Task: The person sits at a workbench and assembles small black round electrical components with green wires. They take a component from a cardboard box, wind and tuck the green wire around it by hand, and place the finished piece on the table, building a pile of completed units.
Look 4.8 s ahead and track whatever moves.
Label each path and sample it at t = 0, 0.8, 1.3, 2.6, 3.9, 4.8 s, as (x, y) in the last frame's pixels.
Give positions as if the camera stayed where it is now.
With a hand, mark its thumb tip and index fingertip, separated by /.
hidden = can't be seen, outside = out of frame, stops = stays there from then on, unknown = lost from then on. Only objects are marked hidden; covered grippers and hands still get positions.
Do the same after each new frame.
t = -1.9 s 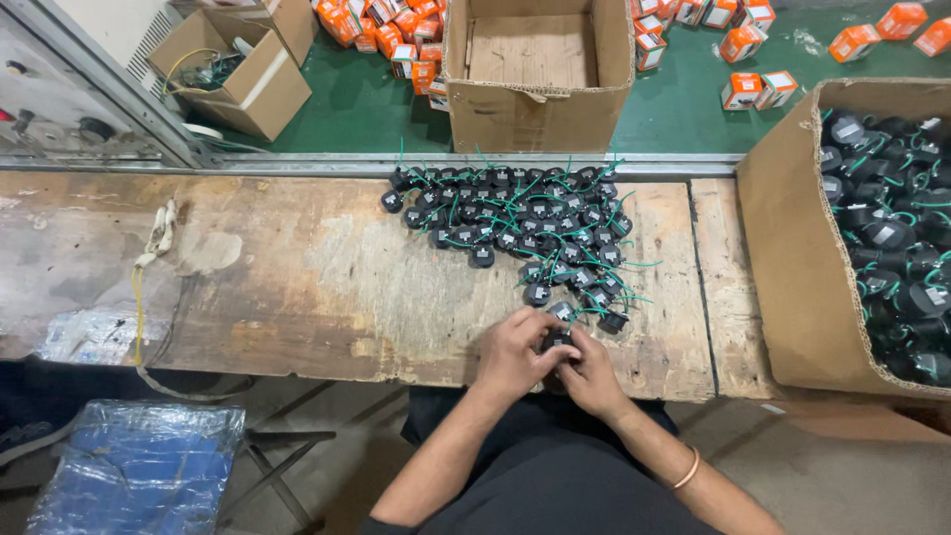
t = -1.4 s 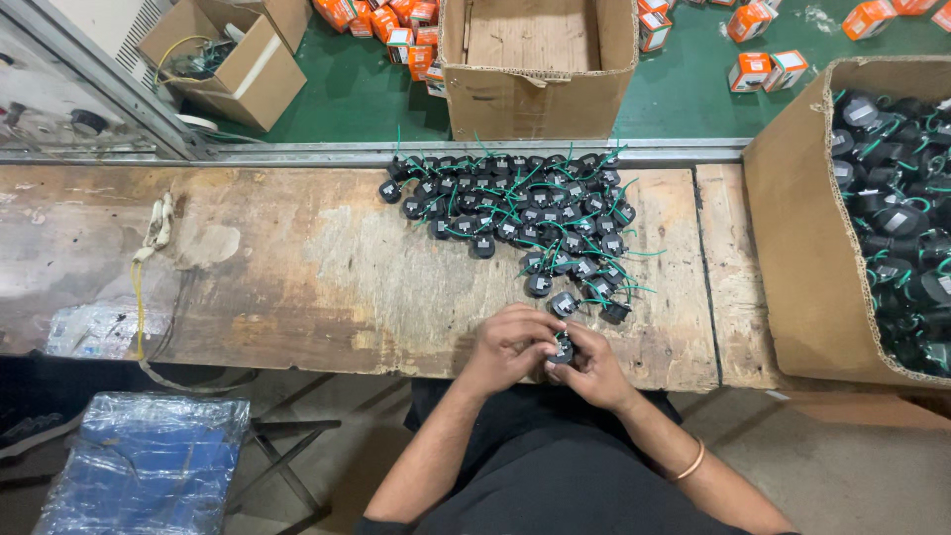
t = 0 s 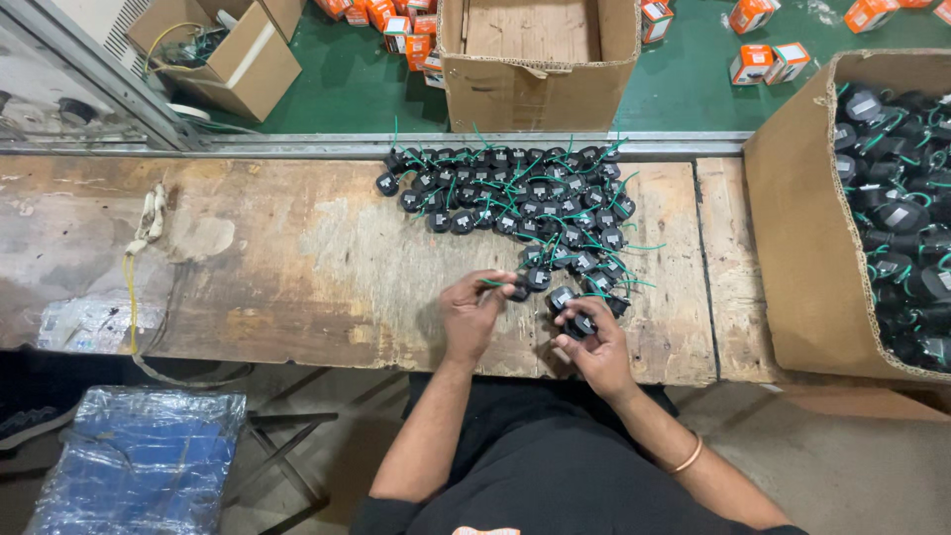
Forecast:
bunch of black components with green wires: (580, 325) (568, 346) (585, 349) (572, 331) (565, 343) (577, 321)
black round component with green wire: (517, 290) (568, 344) hidden hidden hidden hidden
black round component with green wire: (536, 278) (536, 278) (510, 304) hidden hidden hidden
black round component with green wire: (533, 256) (533, 256) (533, 256) (531, 271) (529, 349) hidden
black round component with green wire: (462, 221) (462, 221) (462, 221) (462, 221) (462, 221) (504, 304)
left hand: (514, 288)/(507, 272) (551, 308)/(544, 303) (523, 302)/(511, 291) (519, 289)/(525, 271) (540, 338)/(525, 327) (471, 286)/(472, 277)
right hand: (558, 339)/(566, 309) (540, 355)/(553, 340) (550, 353)/(569, 339) (571, 336)/(563, 310) (539, 356)/(547, 325) (593, 325)/(580, 299)

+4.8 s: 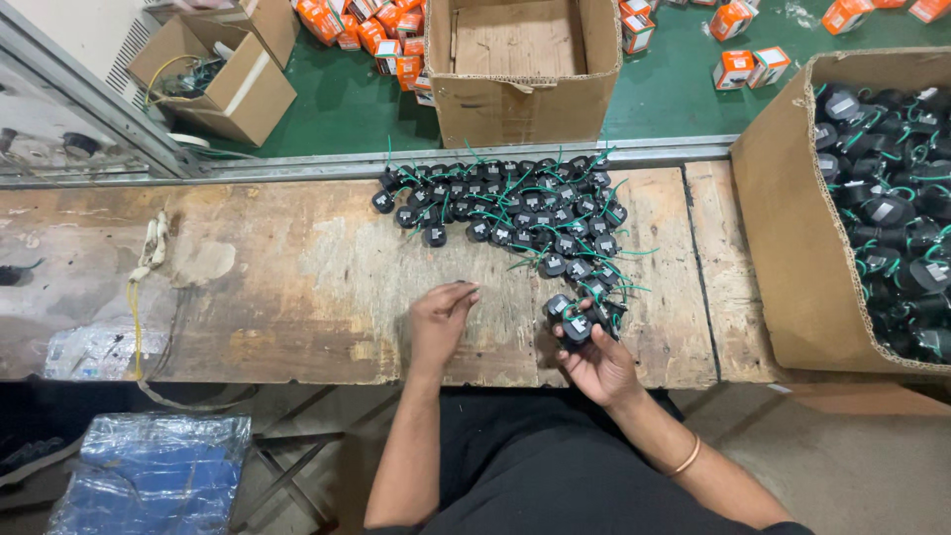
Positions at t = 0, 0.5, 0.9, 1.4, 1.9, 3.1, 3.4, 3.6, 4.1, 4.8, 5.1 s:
bunch of black components with green wires: (584, 325) (560, 351) (567, 358) (572, 344) (576, 344) (552, 339) (557, 339) (557, 335) (556, 335) (715, 350) outside
black round component with green wire: (508, 312) (539, 363) (541, 369) (554, 359) (556, 362) hidden hidden hidden hidden hidden hidden
left hand: (473, 295)/(474, 285) (531, 333)/(534, 329) (545, 356)/(524, 349) (495, 243)/(477, 220) (496, 278)/(486, 257) (525, 321)/(534, 311) (534, 343)/(527, 331) (543, 331)/(525, 329) (476, 298)/(467, 290) (450, 296)/(445, 292) (432, 301)/(420, 286)
right hand: (601, 329)/(586, 303) (560, 370)/(547, 328) (548, 384)/(557, 341) (575, 363)/(571, 317) (590, 352)/(568, 311) (553, 347)/(543, 301) (555, 348)/(545, 299) (548, 352)/(542, 301) (575, 348)/(559, 295) (714, 386)/(703, 316) outside

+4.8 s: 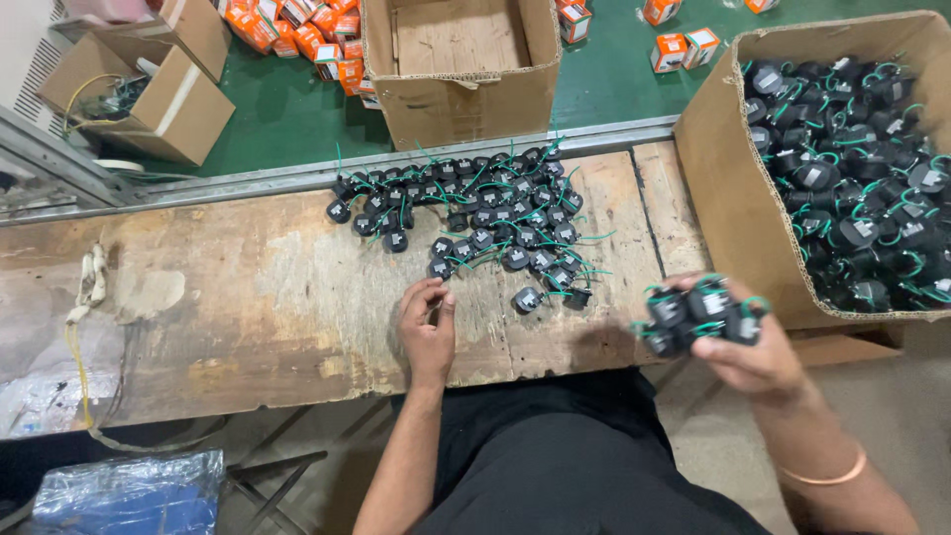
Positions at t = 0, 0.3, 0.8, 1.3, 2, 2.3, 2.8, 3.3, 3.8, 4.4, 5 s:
bunch of black components with green wires: (698, 315) (899, 142) hidden hidden hidden hidden hidden hidden hidden hidden hidden
bunch of black components with green wires: hidden hidden hidden hidden (500, 322) (493, 318) (503, 335) (488, 351) (486, 346) (487, 345) (509, 325)
pile of black components with green wires: (481, 211) (481, 211) (481, 211) (481, 211) (481, 211) (481, 211) (481, 211) (467, 198) (469, 210) (476, 212) (485, 216)
left hand: (450, 296)/(445, 292) (435, 303)/(422, 289) (440, 291)/(425, 275) (454, 299)/(426, 257) (490, 298)/(493, 284) (492, 319)/(478, 309) (338, 160)/(298, 140) (447, 246)/(413, 198) (359, 173)/(335, 157) (407, 235)/(404, 205) (382, 273)/(366, 260)
right hand: (701, 346)/(684, 287) (901, 162)/(913, 99) (914, 33)/outside (851, 142)/(845, 118) (495, 342)/(487, 320) (487, 338)/(484, 323) (496, 347)/(486, 319) (473, 355)/(460, 347) (473, 350)/(462, 341) (472, 348)/(465, 340) (490, 337)/(487, 307)

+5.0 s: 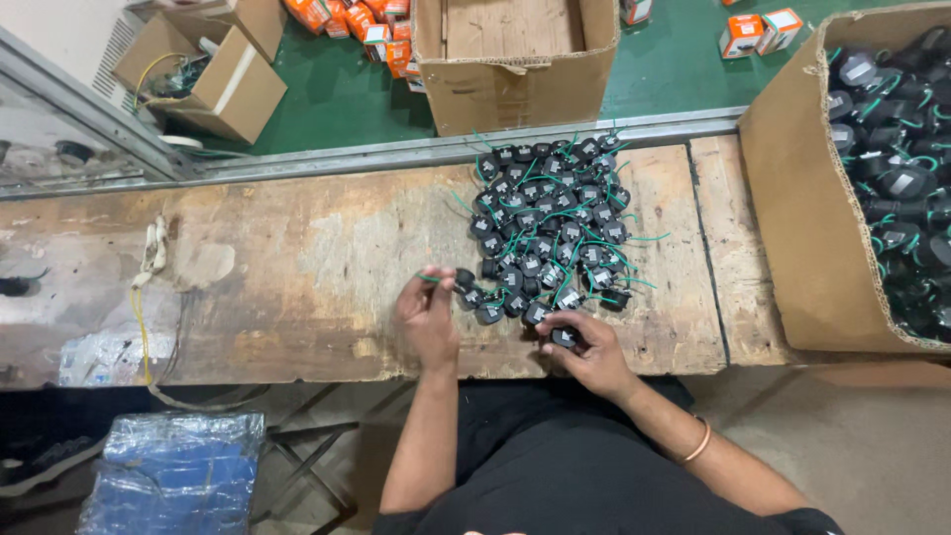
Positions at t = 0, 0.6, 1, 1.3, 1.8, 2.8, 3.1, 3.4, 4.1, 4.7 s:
bunch of black components with green wires: (566, 337) (558, 338) (553, 352) (569, 329) (564, 339) (562, 335) (555, 361) (575, 337) (560, 358) (572, 329)
black round component with green wire: (464, 278) (550, 333) (543, 351) (570, 329) hidden hidden hidden hidden hidden hidden
black round component with green wire: (473, 297) (473, 297) (473, 297) (473, 297) (417, 297) (562, 334) (557, 364) hidden hidden hidden
black round component with green wire: (489, 311) (489, 311) (489, 311) (489, 311) (489, 311) (489, 311) (486, 312) (482, 299) (537, 353) hidden
left hand: (448, 278)/(434, 265) (543, 341)/(539, 333) (545, 344)/(531, 342) (454, 295)/(448, 283) (431, 292)/(426, 280) (494, 325)/(482, 323) (479, 290)/(472, 282) (470, 301)/(469, 293) (535, 339)/(521, 332) (491, 282)/(490, 278)
right hand: (546, 347)/(546, 319) (550, 357)/(548, 325) (543, 362)/(542, 336) (549, 344)/(556, 305) (542, 344)/(541, 329) (539, 357)/(548, 332) (526, 376)/(540, 363) (542, 347)/(546, 323) (539, 367)/(537, 336) (570, 347)/(554, 324)

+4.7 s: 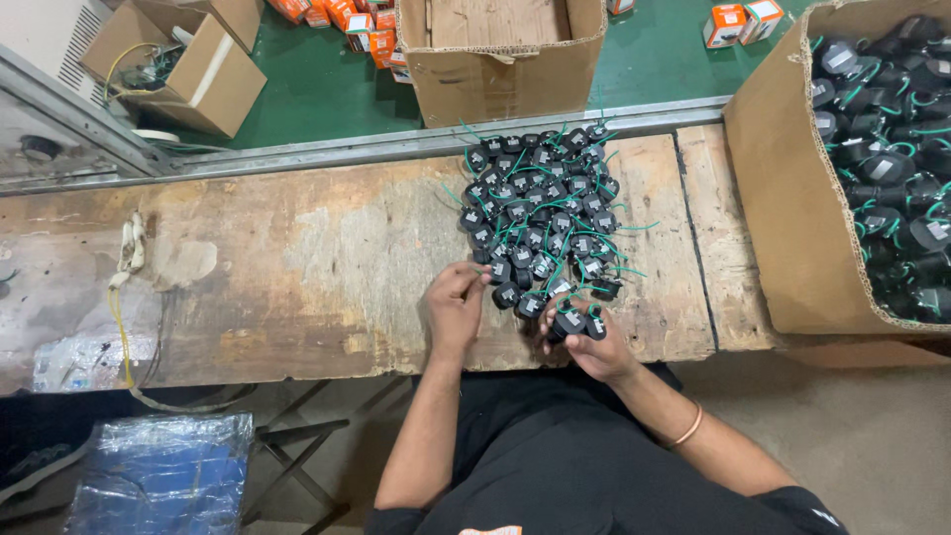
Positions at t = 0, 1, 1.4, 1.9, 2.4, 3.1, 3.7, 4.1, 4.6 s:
bunch of black components with green wires: (574, 322) (572, 321) (580, 311) (579, 302) (568, 308) (532, 310) (817, 180) outside hidden
black round component with green wire: (498, 270) (548, 334) hidden hidden hidden hidden hidden hidden hidden
black round component with green wire: (481, 257) (481, 257) (477, 263) (502, 307) (552, 324) hidden hidden hidden hidden
left hand: (487, 275)/(486, 271) (543, 322)/(527, 318) (487, 269)/(479, 251) (494, 298)/(498, 288) (532, 317)/(533, 306) (477, 311)/(461, 307) (403, 282)/(393, 266) (401, 277)/(392, 261) (429, 279)/(411, 243)
right hand: (572, 341)/(553, 317) (566, 336)/(560, 307) (602, 313)/(577, 290) (604, 310)/(584, 282) (574, 323)/(567, 283) (523, 339)/(534, 293) (767, 225)/(802, 159) outside outside

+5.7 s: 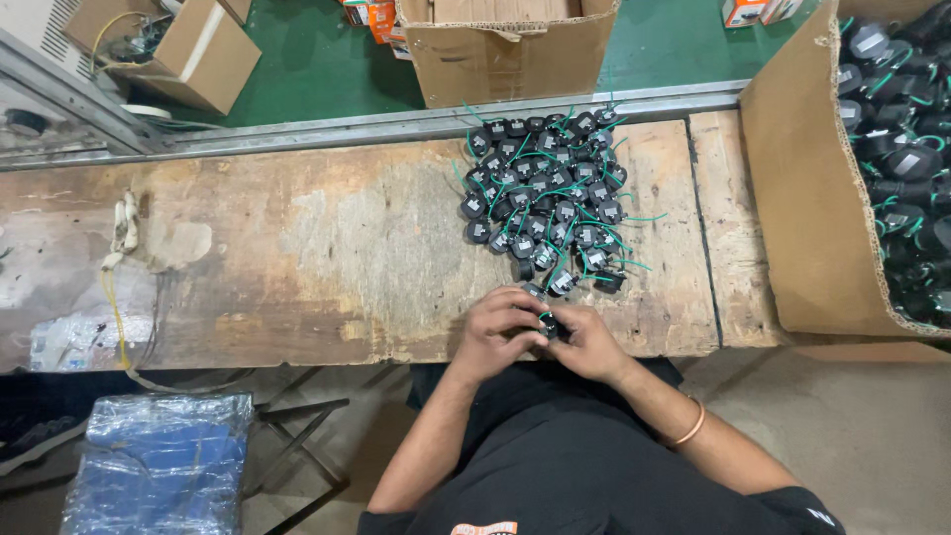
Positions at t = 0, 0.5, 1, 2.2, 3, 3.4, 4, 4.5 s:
bunch of black components with green wires: (548, 324) (539, 335) (554, 328) (532, 337) (534, 335) (514, 343) (517, 344) (524, 359)
black round component with green wire: (477, 232) (477, 232) (477, 232) (477, 232) (404, 269) (388, 262) stops
left hand: (540, 336)/(531, 324) (504, 248)/(492, 237) (530, 311)/(535, 302) (485, 272)/(487, 248) (414, 280)/(410, 275) (496, 325)/(492, 324) (501, 330)/(483, 325) (377, 284)/(365, 263)
right hand: (539, 341)/(536, 326) (531, 342)/(524, 324) (539, 347)/(539, 303) (519, 348)/(508, 321) (519, 339)/(509, 334) (500, 360)/(499, 324) (506, 353)/(506, 329) (490, 372)/(508, 361)

